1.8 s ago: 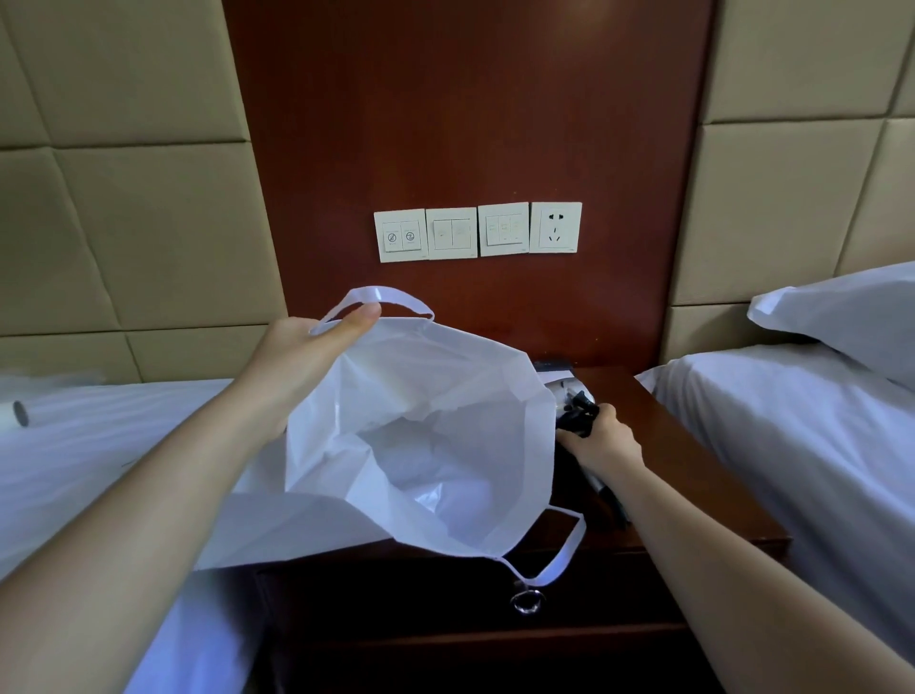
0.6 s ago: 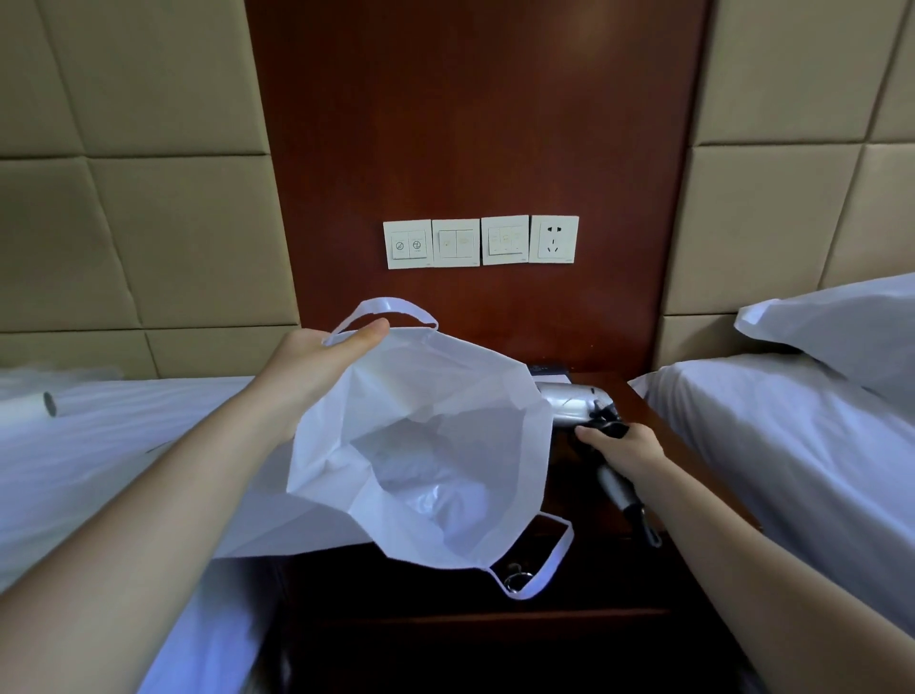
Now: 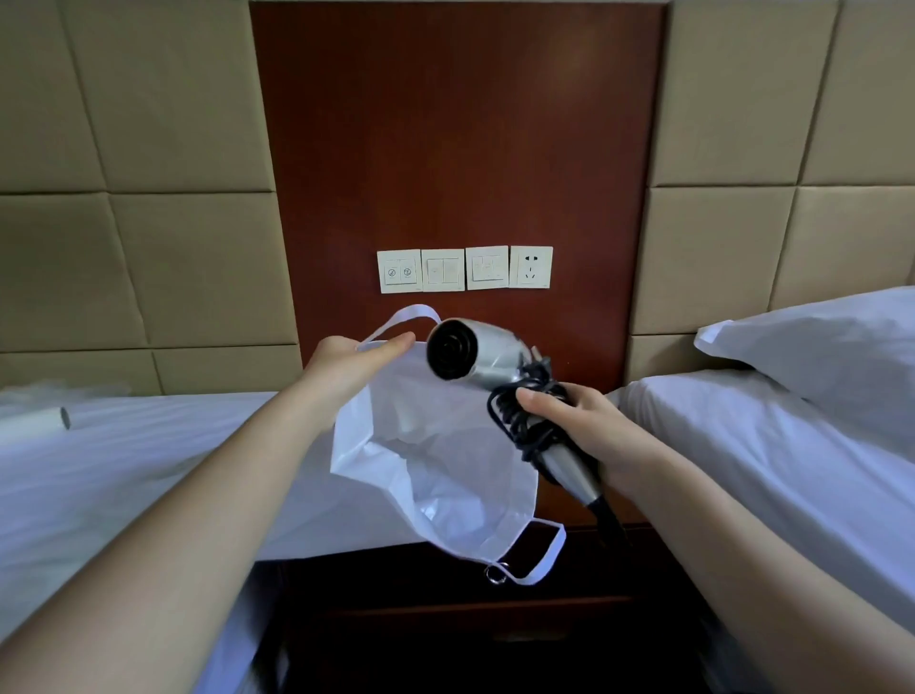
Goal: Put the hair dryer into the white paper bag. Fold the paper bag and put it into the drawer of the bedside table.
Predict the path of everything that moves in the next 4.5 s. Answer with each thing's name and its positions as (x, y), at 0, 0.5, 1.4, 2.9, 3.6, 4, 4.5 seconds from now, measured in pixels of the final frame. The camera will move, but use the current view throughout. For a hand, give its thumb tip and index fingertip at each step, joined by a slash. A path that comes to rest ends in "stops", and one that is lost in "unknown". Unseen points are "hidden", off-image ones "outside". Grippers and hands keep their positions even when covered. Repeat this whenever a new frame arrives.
silver hair dryer with black cord: (515, 389) (422, 472) (400, 446) (330, 460) hidden hidden hidden
white paper bag with gold logo: (407, 465) (386, 486) (363, 462) (372, 506) (383, 520) (375, 530) (373, 548)
left hand: (410, 331)/(384, 356) (399, 354)/(405, 349) (357, 371)/(381, 345) (357, 387)/(370, 382) (420, 570)/(417, 576) (368, 609)/(346, 591) (295, 617)/(238, 610)
right hand: (512, 395)/(512, 406) (403, 466)/(426, 479) (390, 412)/(400, 422) (409, 475)/(403, 473) (545, 486)/(540, 477) (555, 490)/(559, 509) (531, 527)/(534, 539)

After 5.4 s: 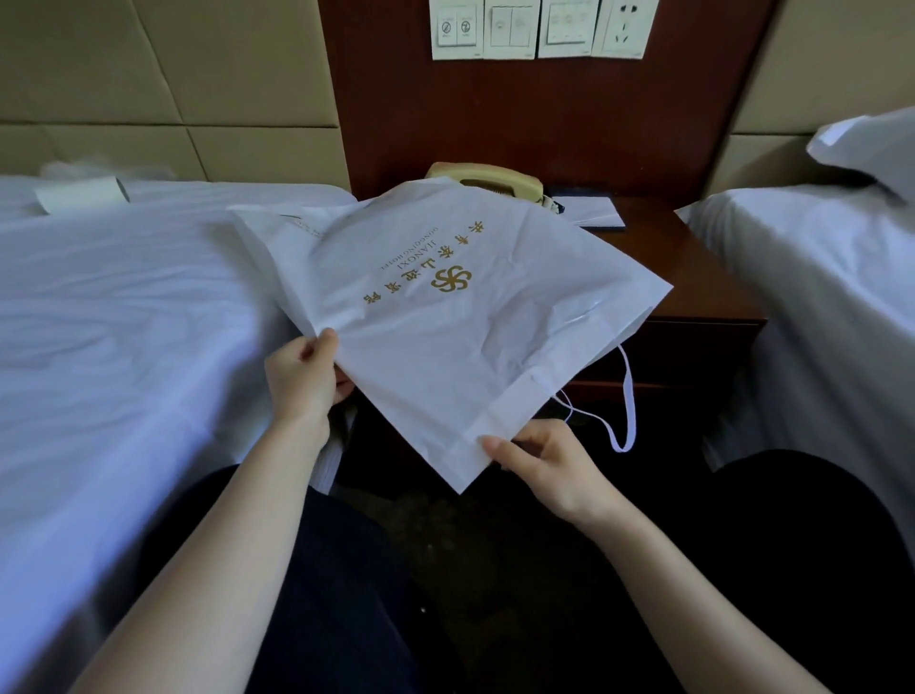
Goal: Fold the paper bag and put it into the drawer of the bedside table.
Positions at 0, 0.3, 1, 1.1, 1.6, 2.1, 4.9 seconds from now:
white paper bag with gold logo: (443, 303) (446, 304) (446, 307) (443, 310) (442, 299) (467, 304) (443, 224)
left hand: (330, 330)/(340, 347) (329, 325)/(350, 329) (403, 316)/(390, 285) (435, 299)/(424, 273) (476, 299)/(471, 269) (488, 275)/(490, 253) (432, 229)/(433, 262)
right hand: (484, 438)/(472, 454) (499, 404)/(492, 435) (590, 269)/(577, 285) (592, 250)/(592, 250) (533, 275)/(547, 284) (581, 279)/(584, 293) (551, 189)/(546, 194)

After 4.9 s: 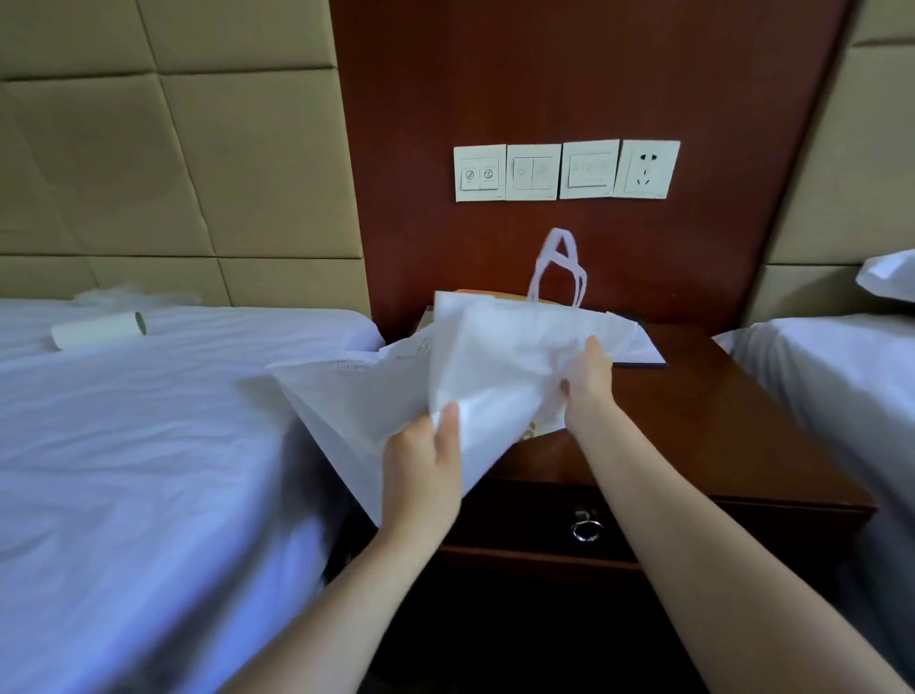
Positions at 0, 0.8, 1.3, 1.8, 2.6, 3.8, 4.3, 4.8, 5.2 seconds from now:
white paper bag with gold logo: (465, 379) (432, 357) (503, 405) (500, 429) (516, 436) (505, 447) (493, 441) (494, 454) (486, 447)
left hand: (451, 399)/(452, 433) (272, 378)/(297, 385) (343, 376)/(351, 400) (340, 399)/(348, 405) (385, 450)/(394, 452) (375, 431)/(343, 453) (322, 430)/(342, 416) (488, 432)/(469, 391) (494, 412)/(462, 403)
right hand: (585, 335)/(578, 339) (607, 324)/(600, 363) (662, 335)/(668, 376) (652, 379)/(644, 390) (669, 405)/(686, 428) (651, 411)/(645, 394) (624, 380)/(603, 361) (524, 401)/(513, 376) (518, 401)/(517, 373)

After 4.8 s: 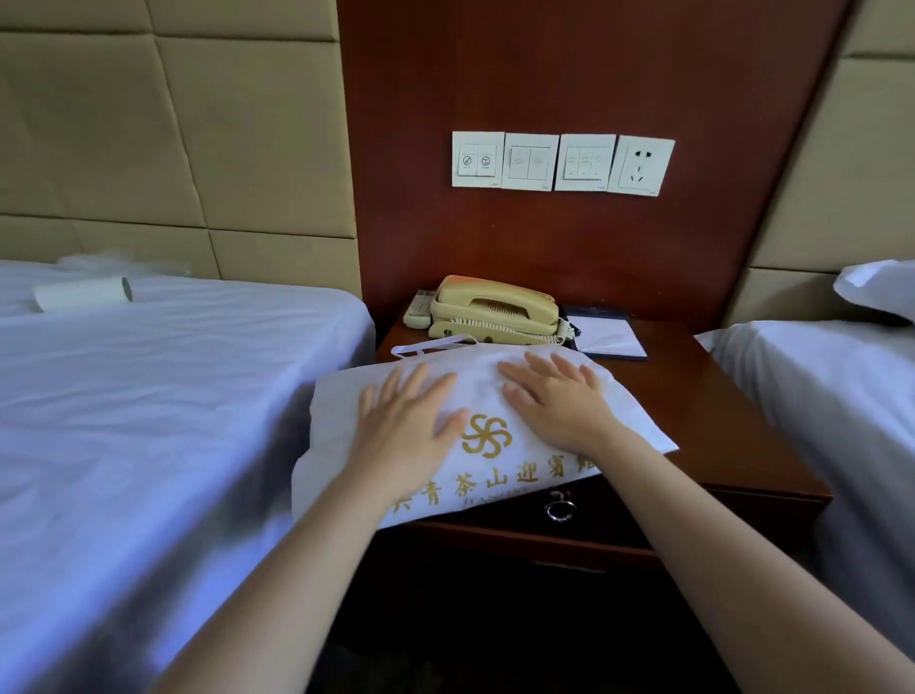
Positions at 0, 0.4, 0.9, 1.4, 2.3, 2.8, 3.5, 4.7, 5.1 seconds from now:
white paper bag with gold logo: (475, 432) (467, 426) (463, 427) (450, 422) (475, 389) (470, 393) (351, 390) (336, 419) (352, 448)
wooden drawer with ring pull: (559, 504) (559, 504) (559, 504) (559, 504) (559, 504) (559, 504) (559, 504) (562, 569) (578, 670)
left hand: (470, 408)/(453, 371) (477, 392)/(447, 383) (475, 462)/(475, 486) (423, 421)/(393, 421) (464, 343)/(440, 359) (458, 355)/(434, 367) (330, 346)/(319, 365) (315, 366)/(301, 394) (335, 392)/(320, 424)
right hand: (507, 382)/(498, 359) (501, 382)/(502, 356) (509, 404)/(528, 369) (512, 414)/(530, 377) (525, 419)/(540, 371) (529, 417)/(541, 371) (598, 420)/(586, 435) (571, 568)/(566, 603) (605, 546)/(601, 598)

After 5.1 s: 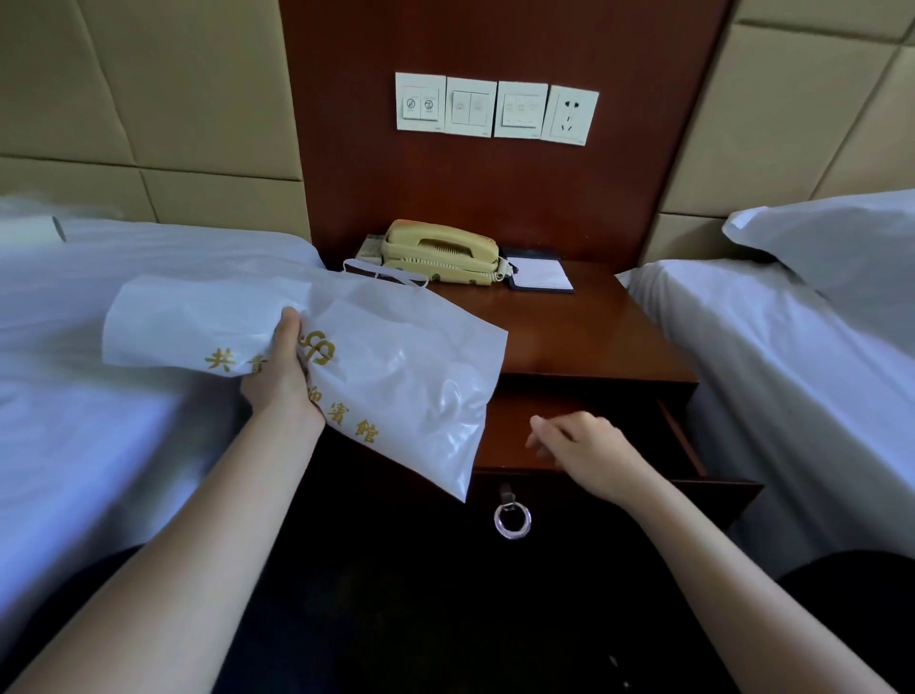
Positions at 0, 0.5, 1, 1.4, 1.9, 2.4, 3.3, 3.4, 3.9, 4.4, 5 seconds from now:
white paper bag with gold logo: (323, 351) (354, 407) (455, 410) (493, 414) (531, 422) (517, 468) (512, 468) (509, 467) (500, 475) (495, 471) (504, 472)
wooden drawer with ring pull: (509, 504) (523, 592) stops
left hand: (305, 302)/(293, 332) (335, 358)/(323, 378) (439, 368)/(416, 371) (436, 365)/(429, 362) (369, 330)/(399, 341) (373, 446)/(372, 455) (495, 427)/(471, 399) (518, 431)/(508, 387) (522, 451)/(502, 410) (509, 431)/(480, 408) (537, 495)/(533, 448)
right hand: (529, 414)/(526, 454) (548, 470)/(545, 546) (592, 412)/(552, 427) (612, 421)/(597, 425) (647, 395)/(626, 403) (616, 430)/(611, 454) (583, 398)/(597, 381) (551, 396)/(555, 362) (519, 419)/(511, 387) (520, 404)/(518, 395) (536, 486)/(526, 435)

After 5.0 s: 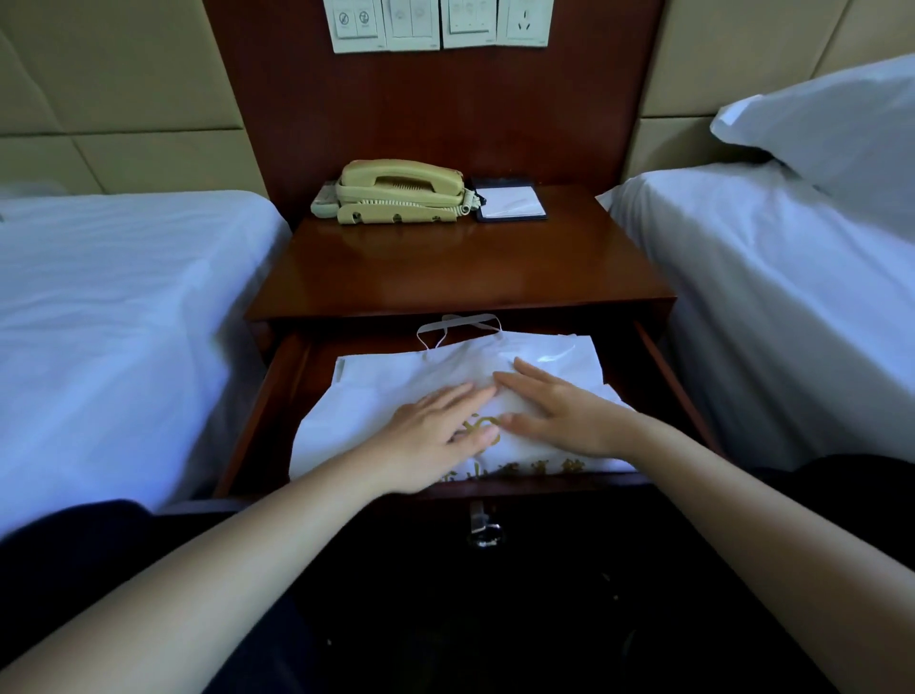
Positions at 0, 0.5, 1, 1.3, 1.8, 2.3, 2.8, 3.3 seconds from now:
white paper bag with gold logo: (465, 408) (465, 386) (464, 358) (463, 353) (459, 331) (460, 326) hidden hidden
wooden drawer with ring pull: (483, 518) (480, 480) (476, 433) (474, 424) (469, 377) (466, 361) (465, 344) (464, 337)
left hand: (497, 427)/(496, 381) (463, 432)/(466, 366) (482, 451)/(488, 377) (470, 401)/(480, 361) (464, 357)/(448, 318) (466, 346)/(455, 307) (452, 337)/(431, 297) (448, 311)/(438, 283)
right hand: (496, 419)/(489, 369) (510, 423)/(503, 352) (504, 389)/(491, 364) (508, 405)/(495, 365) (498, 358)/(497, 329) (486, 346)/(482, 305) (483, 332)/(492, 281) (481, 308)/(484, 282)

